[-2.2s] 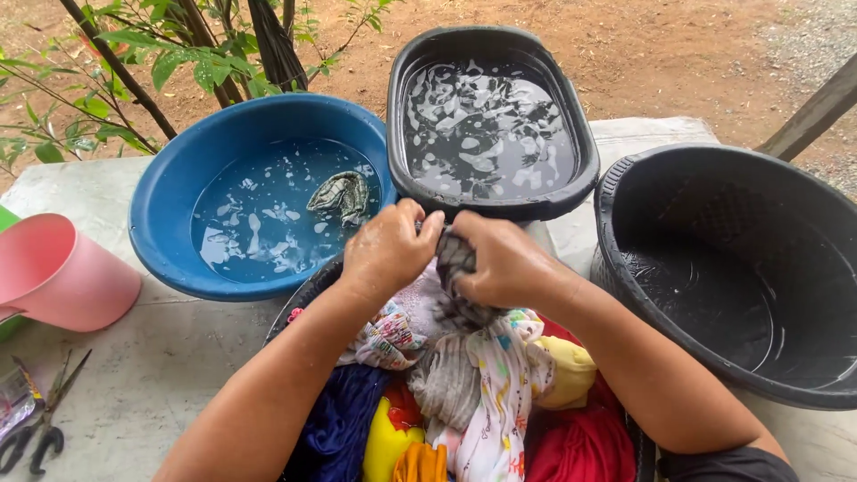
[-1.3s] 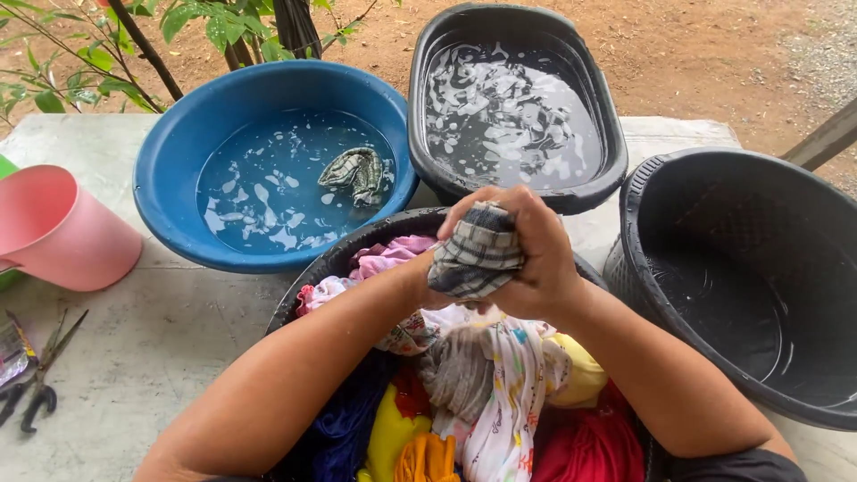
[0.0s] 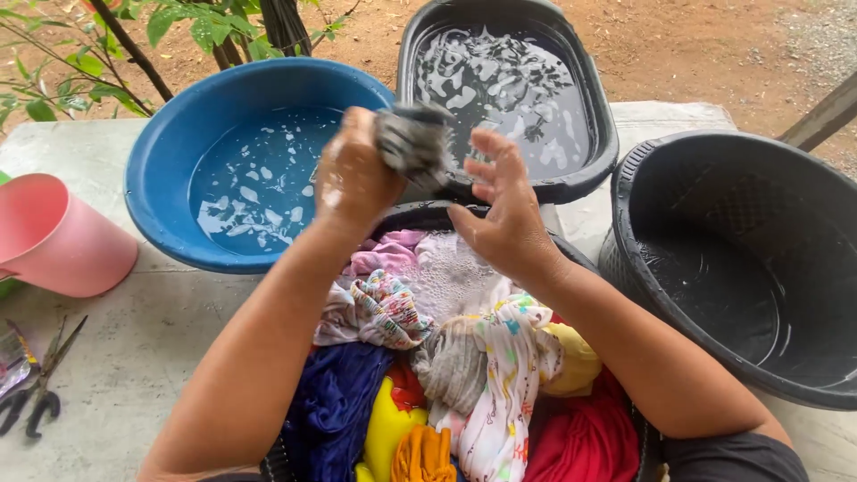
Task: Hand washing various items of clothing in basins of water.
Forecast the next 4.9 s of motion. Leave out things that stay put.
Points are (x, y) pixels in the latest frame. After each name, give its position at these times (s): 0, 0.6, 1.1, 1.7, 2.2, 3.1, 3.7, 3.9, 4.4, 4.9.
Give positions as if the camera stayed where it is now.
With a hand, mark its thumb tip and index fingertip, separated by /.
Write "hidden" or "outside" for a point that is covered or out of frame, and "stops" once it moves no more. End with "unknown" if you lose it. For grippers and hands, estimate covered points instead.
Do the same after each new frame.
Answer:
black and white plaid cloth: (412, 142) (318, 205) stops
navy blue cloth: (335, 408) (335, 408) (325, 416) (458, 214) (461, 272) (458, 213) (451, 273) (465, 230) (461, 275) (462, 227)
left hand: (409, 151)/(378, 133) (416, 186)/(393, 155) (443, 190)/(429, 177) (466, 200)/(481, 180) (435, 267)/(450, 246) (424, 192)/(423, 151) (435, 268)/(437, 260) (472, 265)/(477, 201) (444, 290)/(451, 236) (469, 282)/(470, 188)
right hand: (451, 212)/(464, 152) (444, 295)/(427, 277) (395, 390)/(371, 360) (483, 192)/(490, 161) (491, 280)/(483, 261) (494, 212)/(480, 165) (472, 278)/(463, 262) (480, 225)/(478, 196) (491, 274)/(463, 252) (484, 221)/(461, 188)

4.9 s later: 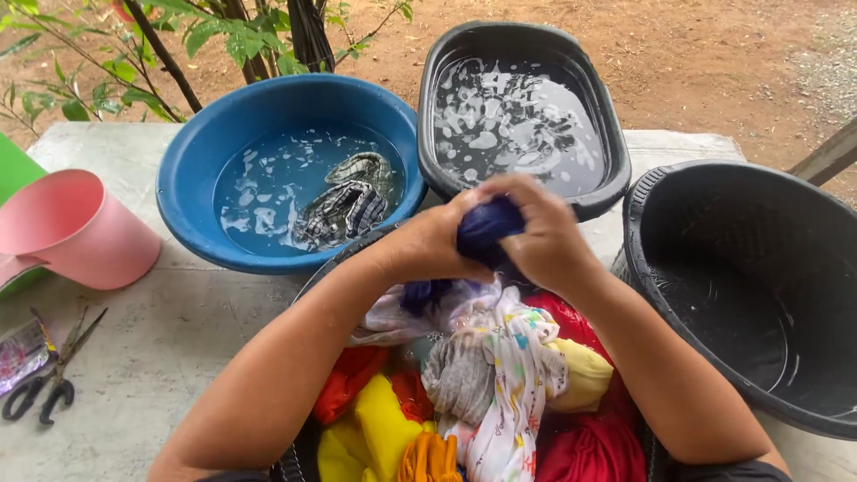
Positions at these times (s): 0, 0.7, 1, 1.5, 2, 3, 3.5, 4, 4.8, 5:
navy blue cloth: (485, 236) (471, 283) (490, 251) (478, 260) (481, 257) (472, 276) (531, 204) (461, 238) (464, 221) (468, 231)
left hand: (485, 291)/(490, 201) (451, 287)/(458, 274) (477, 290)/(488, 228) (469, 254)/(470, 223) (471, 289)/(478, 241) (457, 289)/(460, 285) (484, 254)/(492, 216) (484, 211)/(463, 181) (443, 205)/(461, 170) (456, 194)/(454, 190)
right hand: (503, 233)/(483, 199) (489, 302)/(476, 287) (509, 242)/(487, 223) (520, 254)/(493, 235) (495, 263)/(478, 246) (487, 289)/(482, 283) (558, 204)/(564, 167) (477, 286)/(480, 257) (464, 279)/(455, 209) (478, 245)/(449, 214)

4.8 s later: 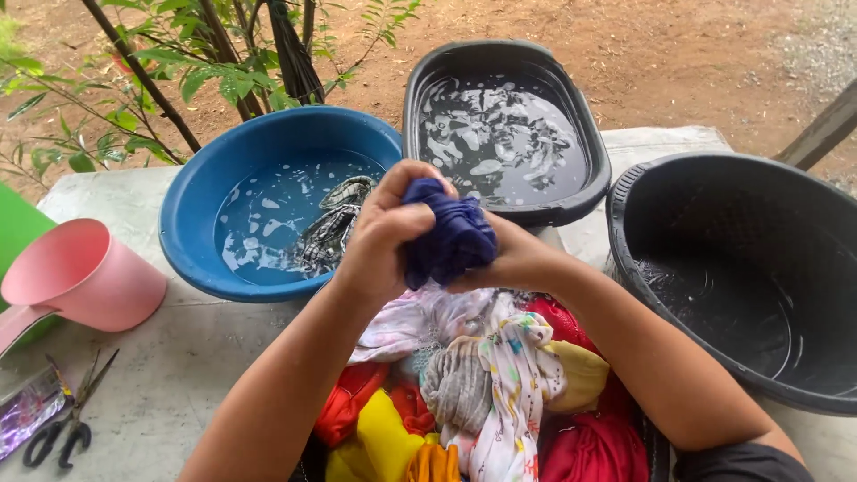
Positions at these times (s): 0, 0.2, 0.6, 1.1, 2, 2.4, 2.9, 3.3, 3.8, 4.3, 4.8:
navy blue cloth: (449, 234) (453, 244) (457, 244) (456, 228) (449, 187) (379, 217) (305, 248) stops
white cloth with colorful print: (517, 388) (517, 388) (517, 388) (517, 388) (517, 388) (517, 388) (517, 388) (517, 388) (487, 387) (407, 347) (418, 355)
white floral patterned cloth: (402, 325) (402, 325) (402, 325) (402, 325) (402, 325) (402, 325) (404, 317) (457, 308) (363, 317) (475, 283) (473, 275)
left hand: (423, 222)/(437, 188) (436, 210)/(435, 206) (404, 186)/(446, 177) (445, 209)/(461, 214) (449, 211)/(427, 176) (366, 213)/(325, 154) (432, 289)/(438, 276) (456, 350)/(451, 313) (482, 378)/(515, 332) (404, 325)/(428, 297) (451, 321)/(438, 285)
right hand: (455, 289)/(441, 224) (464, 256)/(436, 229) (436, 265)/(444, 218) (432, 218)/(445, 208) (479, 192)/(448, 158) (406, 373)/(386, 343) (481, 303)/(474, 298) (491, 280)/(480, 277) (489, 291)/(475, 276) (481, 254)/(485, 250) (466, 254)/(470, 248)

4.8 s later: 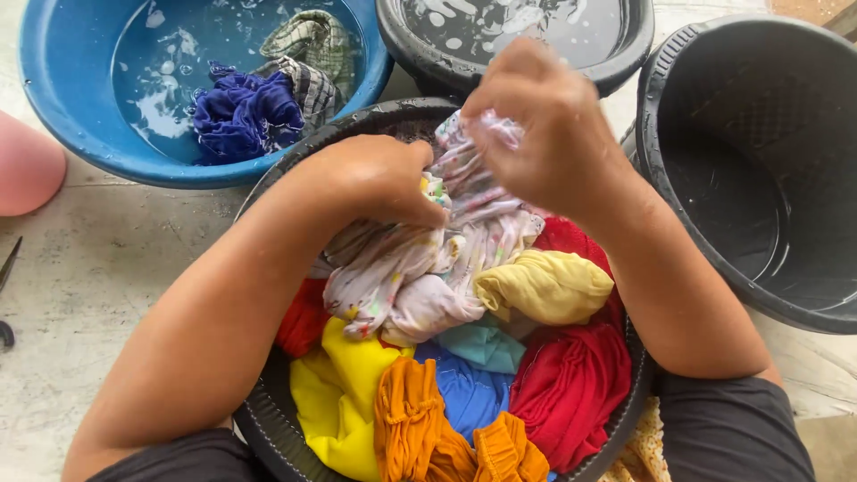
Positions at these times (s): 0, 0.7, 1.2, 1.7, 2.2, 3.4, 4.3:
white cloth with colorful print: (395, 261) (404, 305) (387, 327) stops
white floral patterned cloth: (479, 167) (482, 144) (482, 144) (476, 155) (536, 191) (510, 275) (510, 275)
pink cloth: hidden (421, 165) (438, 200) (444, 217) (509, 309) (497, 337) (497, 337)
small golden yellow cloth: hidden hidden hidden hidden (438, 200) (452, 222) (459, 228)
left hand: (437, 222)/(421, 174) (414, 174)/(408, 160) (454, 151)/(452, 139) (448, 194)/(457, 174) (461, 224)/(432, 197) (406, 270)/(410, 245) outside
right hand: (467, 135)/(475, 126) (451, 288)/(457, 268) (474, 200)/(473, 172) (486, 184)/(484, 161) (495, 188)/(464, 142) (454, 191)/(458, 187) (431, 169)/(423, 132)

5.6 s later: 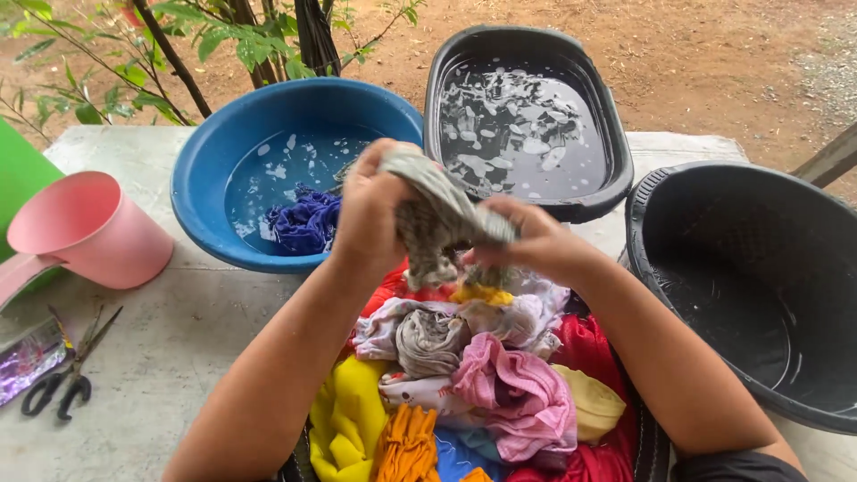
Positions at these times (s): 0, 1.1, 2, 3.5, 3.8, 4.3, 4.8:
green plaid cloth: (439, 214) (478, 261) (475, 243) (487, 251) (481, 220) (507, 217) (496, 208)
left hand: (430, 186)/(433, 163) (465, 287)/(469, 245) (509, 205)/(472, 203) (471, 286)/(488, 273) (465, 229)/(490, 205) (517, 291)/(512, 184) (521, 269)/(519, 238)
right hand: (481, 260)/(466, 228) (491, 266)/(487, 257) (477, 217)/(465, 219) (500, 270)/(478, 220) (467, 266)/(467, 186) (517, 220)/(507, 187) (495, 214)/(499, 194)

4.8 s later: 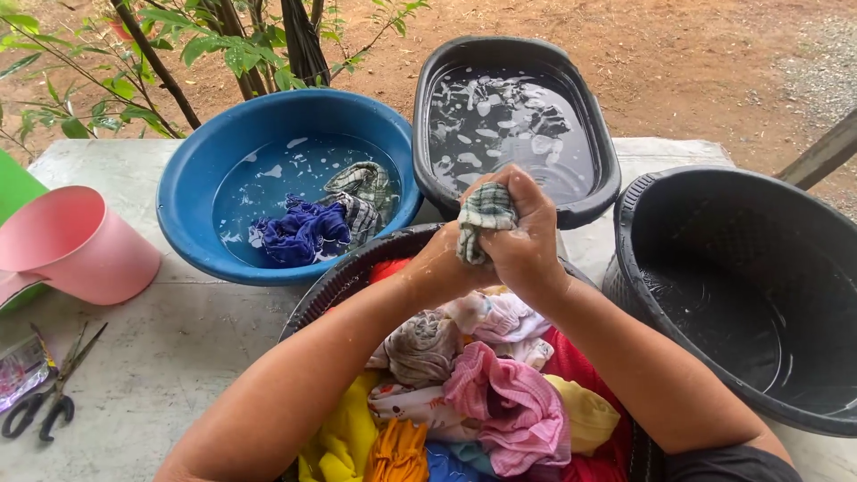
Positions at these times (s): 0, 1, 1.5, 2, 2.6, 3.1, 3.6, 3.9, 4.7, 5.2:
green plaid cloth: (483, 218) (478, 226) (476, 231) (486, 220) (488, 218) (491, 216) (488, 247) (488, 213) (463, 220) (457, 204)
left hand: (511, 278)/(508, 247) (465, 281)/(454, 213) (502, 297)/(510, 223) (507, 272)/(501, 246) (432, 267)/(441, 239) (505, 293)/(464, 158) (507, 287)/(520, 229) (486, 261)/(474, 227) (486, 237)/(449, 176) (475, 222)/(465, 185)
right hand: (482, 224)/(484, 205) (454, 284)/(433, 254) (479, 244)/(469, 208) (493, 222)/(485, 202) (452, 288)/(431, 263) (484, 231)/(488, 188) (495, 270)/(485, 232) (490, 235)/(484, 203) (459, 240)/(479, 169) (432, 295)/(417, 258)

